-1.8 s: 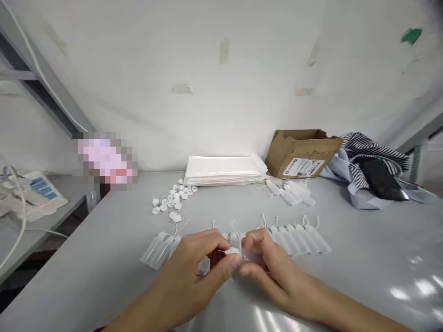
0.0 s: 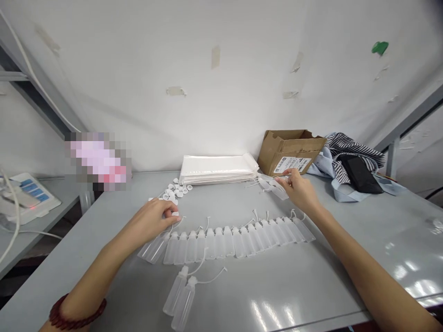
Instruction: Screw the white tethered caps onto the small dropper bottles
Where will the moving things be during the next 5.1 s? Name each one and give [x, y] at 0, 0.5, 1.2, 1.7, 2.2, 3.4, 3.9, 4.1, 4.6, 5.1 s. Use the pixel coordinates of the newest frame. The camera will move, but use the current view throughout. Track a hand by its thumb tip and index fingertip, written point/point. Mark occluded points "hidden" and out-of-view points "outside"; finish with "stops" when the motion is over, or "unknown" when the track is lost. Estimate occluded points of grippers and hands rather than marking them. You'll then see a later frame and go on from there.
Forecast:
translucent dropper bottle with tether: [183, 305] [183, 305] [183, 305] [183, 308] [223, 262] [237, 233] [236, 233] [235, 233] [236, 243] [236, 240]
white needle-tip cap: [175, 214] [173, 203] [166, 205] [167, 205] [203, 236] [219, 231] [219, 229] [219, 229] [220, 237] [218, 236]
left hand: [180, 216]/[178, 219] [181, 204]/[173, 211] [180, 203]/[171, 211] [178, 203]/[170, 211] [216, 241]/[210, 240] [230, 235]/[227, 242] [223, 229]/[220, 244] [226, 230]/[221, 244] [231, 241]/[225, 243] [229, 241]/[224, 243]
right hand: [276, 177]/[283, 178] [208, 290]/[216, 277] outside/[193, 293] outside/[193, 284] [230, 295]/[220, 235] [247, 222]/[235, 229] [245, 225]/[235, 225] [240, 237]/[233, 227] [236, 225]/[250, 255] [241, 232]/[245, 256]

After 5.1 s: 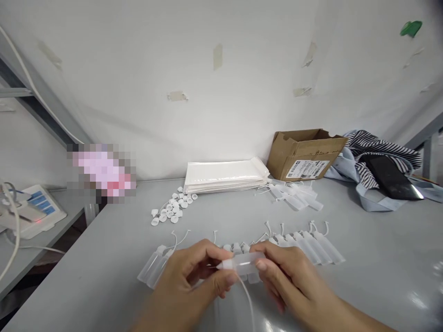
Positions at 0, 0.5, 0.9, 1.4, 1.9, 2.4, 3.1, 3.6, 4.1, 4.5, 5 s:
translucent dropper bottle with tether: [248, 264] [245, 262] [252, 275] [244, 261] [247, 258] [281, 192] [298, 193] hidden hidden hidden hidden
translucent dropper bottle with tether: [179, 328] [179, 328] [179, 328] [179, 328] [179, 328] [179, 328] [179, 328] [179, 328] [179, 330] outside outside
white needle-tip cap: [226, 265] [223, 258] [232, 274] [229, 255] [230, 255] [271, 184] hidden hidden hidden hidden hidden
white needle-tip cap: hidden hidden hidden hidden hidden hidden [172, 218] [184, 217] [188, 221] [184, 219] [188, 218]
left hand: [239, 267]/[234, 268] [237, 257]/[233, 262] [241, 281]/[241, 274] [230, 249]/[220, 290] [233, 261]/[233, 265] [178, 216]/[178, 217] [178, 220]/[178, 221] [185, 220]/[187, 216] [190, 221]/[191, 219] [187, 219]/[187, 219] [187, 221]/[192, 220]
right hand: [254, 256]/[261, 286] [251, 276]/[240, 253] [249, 253]/[257, 293] [253, 268]/[241, 255] [247, 243]/[256, 274] [281, 188]/[277, 204] [300, 187]/[299, 189] outside/[211, 322] outside outside outside

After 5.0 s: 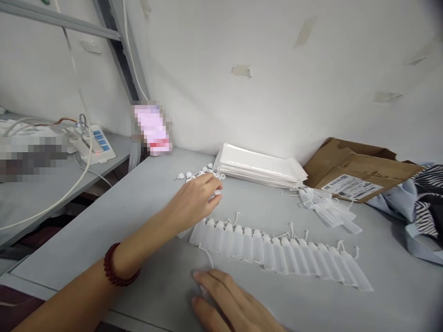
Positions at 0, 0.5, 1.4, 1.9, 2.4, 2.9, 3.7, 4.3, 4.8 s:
translucent dropper bottle with tether: [207, 293] [295, 240] [305, 249] [299, 254] [301, 258] [310, 254] [319, 245] [324, 248] [301, 257]
white needle-tip cap: [218, 192] [244, 227] [258, 252] [263, 269] [266, 264] [242, 241] [253, 237] [248, 221] [259, 244]
left hand: [217, 194]/[220, 195] [246, 231]/[249, 225] [266, 251]/[266, 257] [271, 260]/[278, 276] [281, 266]/[273, 274] [275, 258]/[261, 260] [269, 236]/[263, 226] [262, 216]/[247, 201] [264, 250]/[270, 229]
right hand: [206, 305]/[196, 302] [286, 242]/[273, 242] [286, 224]/[288, 234] [284, 231]/[281, 237] [277, 236]/[280, 244] [277, 231]/[279, 242] [305, 224]/[298, 237] [300, 228]/[303, 237] [280, 232]/[282, 234]

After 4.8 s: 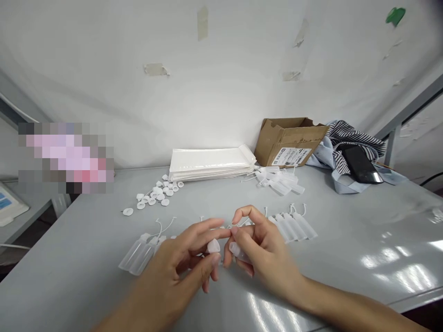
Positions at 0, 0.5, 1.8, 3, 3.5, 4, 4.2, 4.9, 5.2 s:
translucent dropper bottle with tether: [238, 250] [235, 259] [240, 264] [238, 261] [239, 264] [236, 267] [239, 264] [236, 267] [239, 264]
white needle-tip cap: [214, 246] [223, 254] [228, 260] [227, 256] [228, 261] [227, 265] [230, 264] [229, 267] [230, 263]
left hand: [217, 251]/[224, 225] [217, 261]/[224, 218] [217, 263]/[216, 279] [227, 254]/[225, 260] [224, 267]/[234, 265] [227, 263]/[211, 288] [227, 268]/[230, 272] [228, 260]/[223, 299] [228, 267]/[231, 275]
right hand: [230, 226]/[233, 227] [231, 235]/[230, 237] [218, 224]/[227, 251] [219, 227]/[224, 229] [219, 226]/[220, 228] [224, 234]/[221, 229] [224, 231]/[222, 235] [233, 243]/[226, 235] [229, 232]/[225, 224]

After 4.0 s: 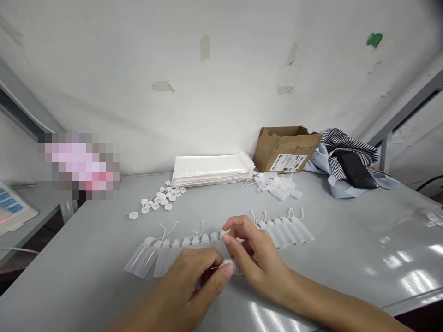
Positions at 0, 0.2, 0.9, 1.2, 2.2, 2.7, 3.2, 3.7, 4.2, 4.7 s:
translucent dropper bottle with tether: [236, 267] [239, 265] [236, 268] [239, 265] [278, 185] [278, 185] hidden hidden hidden hidden
translucent dropper bottle with tether: [304, 231] [304, 231] [304, 231] [304, 231] [304, 231] [304, 231] [304, 231] [305, 226] [270, 207] [229, 248]
white needle-tip cap: [228, 266] [230, 265] [230, 268] [231, 264] [267, 178] [267, 179] hidden hidden hidden hidden
white needle-tip cap: [133, 215] [133, 215] [133, 215] [133, 215] [133, 215] [134, 215] [135, 222] [134, 220] [196, 222] [211, 242]
left hand: [228, 264]/[213, 289] [228, 269]/[230, 273] [229, 261]/[224, 299] [228, 268]/[232, 276] [141, 196]/[138, 199] [134, 207]/[136, 211] [129, 217]/[136, 219] [133, 216]/[132, 224] [198, 226]/[192, 228] [216, 245]/[217, 243]
right hand: [225, 237]/[222, 232] [225, 234]/[223, 237] [233, 245]/[226, 237] [230, 235]/[226, 227] [276, 174]/[277, 175] [278, 182]/[277, 179] [303, 224]/[305, 220] [302, 224]/[293, 218] [260, 207]/[251, 198] [234, 259]/[215, 242]

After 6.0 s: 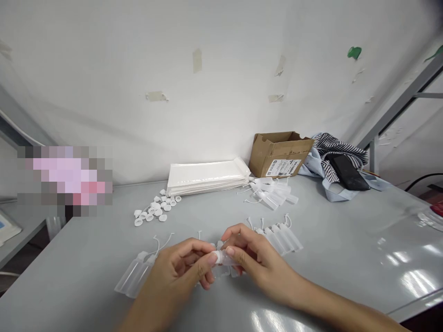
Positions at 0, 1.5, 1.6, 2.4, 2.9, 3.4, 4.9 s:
translucent dropper bottle with tether: [231, 258] [235, 271] [237, 272] [236, 275] [235, 286] [235, 282] [234, 263]
white needle-tip cap: [217, 257] [220, 269] [223, 273] [225, 277] [226, 285] [225, 285] [217, 259]
left hand: [216, 253]/[218, 260] [223, 272]/[218, 281] [222, 278]/[224, 278] [225, 280]/[215, 299] [223, 288]/[214, 310] [231, 292]/[225, 301] [217, 264]/[216, 268]
right hand: [226, 246]/[222, 247] [231, 256]/[222, 251] [231, 247]/[222, 249] [237, 257]/[221, 252] [233, 266]/[217, 262] [235, 262]/[219, 256] [220, 276]/[219, 255]

